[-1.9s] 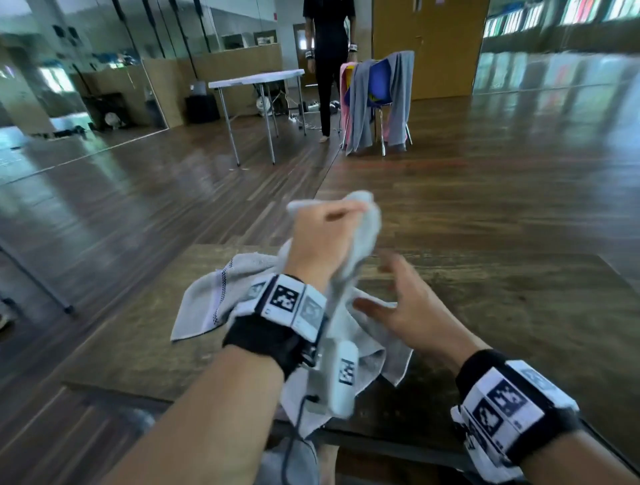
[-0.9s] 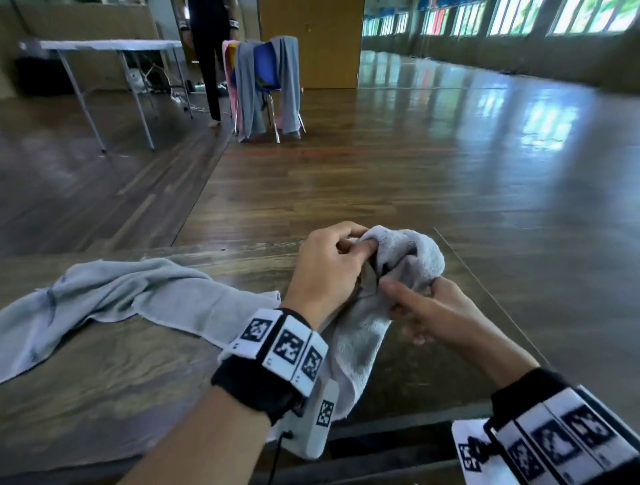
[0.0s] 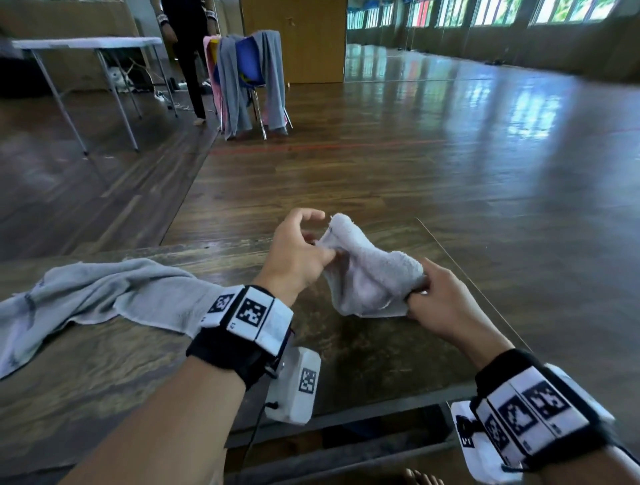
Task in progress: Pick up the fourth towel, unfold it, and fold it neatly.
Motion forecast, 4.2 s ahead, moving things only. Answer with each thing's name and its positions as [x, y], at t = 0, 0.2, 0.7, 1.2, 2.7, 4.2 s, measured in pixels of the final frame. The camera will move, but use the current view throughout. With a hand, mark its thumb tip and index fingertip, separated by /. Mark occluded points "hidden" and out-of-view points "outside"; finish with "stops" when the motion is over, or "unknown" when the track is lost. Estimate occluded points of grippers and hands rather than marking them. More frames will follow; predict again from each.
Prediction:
light grey towel with checkered stripe: [368, 275] [367, 275] [357, 295] [371, 281] [354, 287] [365, 373]
left hand: [342, 246]/[326, 211] [315, 233]/[309, 192] [337, 255]/[354, 226] [323, 272]/[355, 246] [329, 242]/[322, 246] [355, 350]/[356, 348]
right hand: [409, 297]/[401, 282] [414, 278]/[424, 263] [349, 301]/[382, 252] [390, 264]/[380, 248] [405, 239]/[403, 254] [361, 340]/[356, 343]

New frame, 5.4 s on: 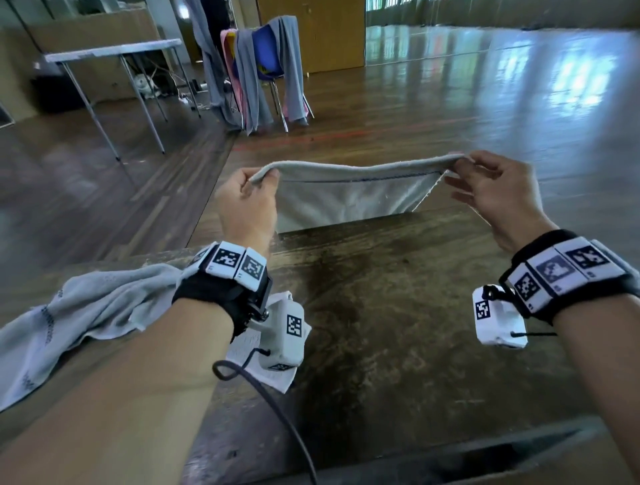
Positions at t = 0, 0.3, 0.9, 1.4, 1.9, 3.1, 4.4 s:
light grey towel with checkered stripe: [350, 198] [362, 232] [410, 255] [425, 301] [430, 356] [417, 368] [420, 376]
left hand: [273, 168]/[274, 174] [290, 234]/[286, 246] [321, 281]/[308, 292] [325, 315]/[306, 329] [338, 326]/[329, 336] [324, 324]/[315, 327] [439, 315]/[439, 312]
right hand: [453, 159]/[448, 154] [443, 221]/[439, 226] [557, 260]/[554, 274] [595, 320]/[588, 340] [558, 327]/[557, 347] [520, 313]/[536, 335] [451, 281]/[445, 297]

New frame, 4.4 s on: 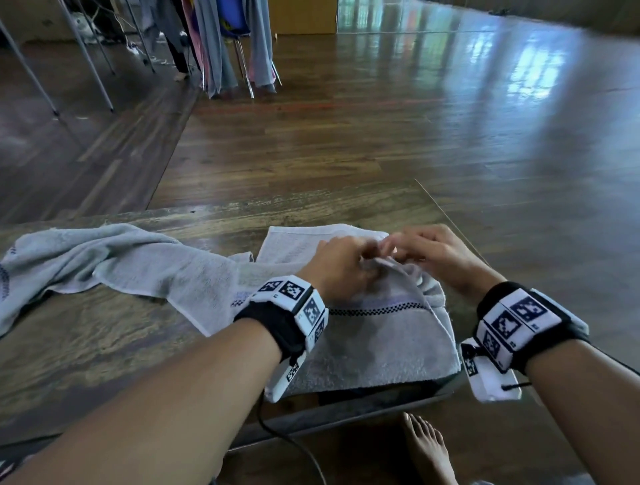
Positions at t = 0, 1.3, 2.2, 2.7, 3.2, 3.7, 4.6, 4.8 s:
light grey towel with checkered stripe: [360, 315] [379, 321] [382, 320] [378, 322] [382, 299] [386, 297] [374, 295] [365, 253]
left hand: [378, 268]/[379, 266] [413, 247]/[408, 250] [417, 232]/[402, 235] [416, 245]/[398, 253] [382, 249]/[354, 256] [311, 234]/[307, 234] [282, 239]/[269, 225] [268, 167]/[253, 152]
right hand: [387, 238]/[383, 253] [431, 253]/[422, 239] [422, 232]/[420, 230] [409, 240]/[408, 237] [476, 206]/[476, 210] [506, 218]/[509, 224] [485, 216]/[483, 212] [501, 164]/[500, 169]

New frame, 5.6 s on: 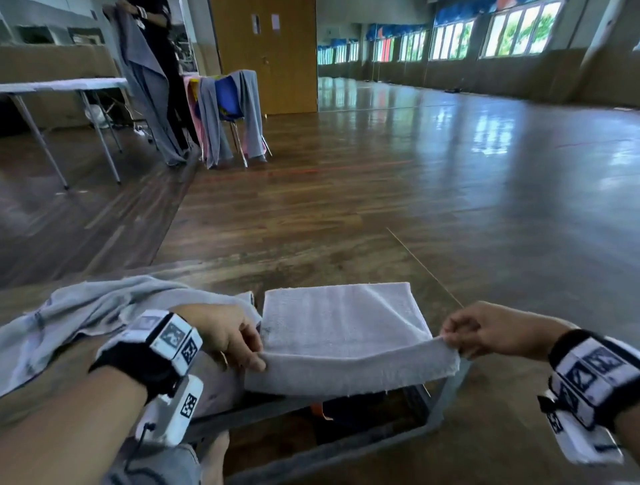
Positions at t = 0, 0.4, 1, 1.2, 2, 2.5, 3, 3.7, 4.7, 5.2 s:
light grey towel with checkered stripe: [348, 335] [347, 318] [347, 320] [345, 304] [342, 290] [341, 289] [345, 319] [343, 324] [357, 327] [360, 313]
left hand: [260, 368]/[257, 361] [276, 293]/[271, 295] [279, 297]/[275, 291] [276, 273]/[279, 270] [283, 305]/[262, 310] [317, 308]/[318, 302] [348, 328]/[336, 298] [334, 355]/[314, 297] [322, 334]/[331, 320] [327, 325]/[331, 322]
right hand: [442, 342]/[445, 349] [412, 278]/[413, 282] [407, 289]/[408, 290] [411, 265]/[409, 268] [413, 302]/[416, 299] [376, 305]/[369, 294] [344, 317]/[336, 296] [360, 342]/[372, 291] [390, 326]/[370, 304] [418, 342]/[371, 298]

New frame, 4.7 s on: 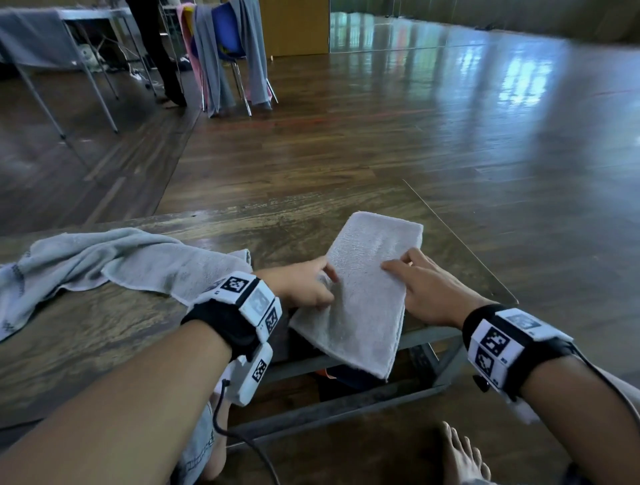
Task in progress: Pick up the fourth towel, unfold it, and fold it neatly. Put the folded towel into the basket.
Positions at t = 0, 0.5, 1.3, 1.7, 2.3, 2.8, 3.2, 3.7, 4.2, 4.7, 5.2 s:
light grey towel with checkered stripe: [364, 290] [369, 275] [353, 299] [351, 294] [348, 296] [348, 275] [348, 277] [344, 280] [319, 246] outside outside
left hand: [325, 297]/[335, 281] [330, 288]/[335, 284] [310, 273]/[300, 279] [314, 260]/[303, 270] [310, 259]/[305, 249] [343, 274]/[335, 253] [352, 276]/[338, 249] [334, 268]/[310, 245] [318, 236]/[309, 233] outside outside
right hand: [403, 290]/[381, 264] [433, 308]/[382, 258] [369, 277]/[371, 281] [368, 257]/[367, 255] [360, 264]/[358, 255] [377, 256]/[397, 268] [347, 271]/[357, 245] [354, 275]/[377, 250] [342, 240]/[372, 231] outside outside

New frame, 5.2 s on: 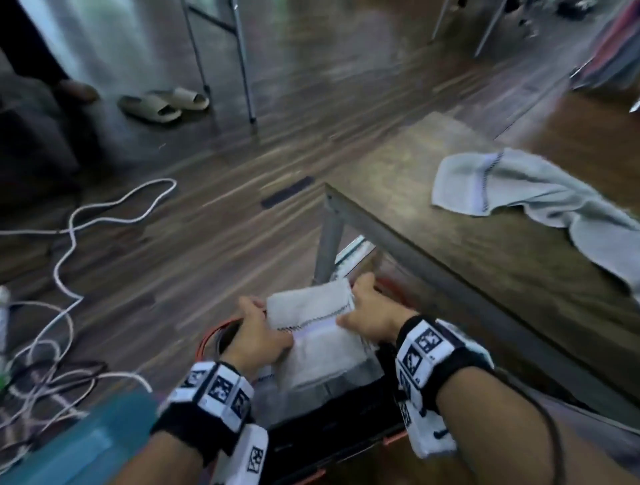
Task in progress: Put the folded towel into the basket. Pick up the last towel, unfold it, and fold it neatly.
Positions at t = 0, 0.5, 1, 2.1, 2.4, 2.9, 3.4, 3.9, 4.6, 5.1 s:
light grey towel with checkered stripe: [315, 332] [341, 351] [346, 359] hidden hidden hidden hidden hidden hidden hidden
light grey towel with checkered stripe: [550, 198] [550, 198] [550, 198] outside outside outside hidden outside outside outside
left hand: [288, 336]/[267, 311] [324, 371]/[327, 355] [319, 339]/[334, 330] outside outside unknown
right hand: [337, 313]/[362, 282] [368, 347]/[370, 328] [348, 329]/[349, 336] outside outside unknown

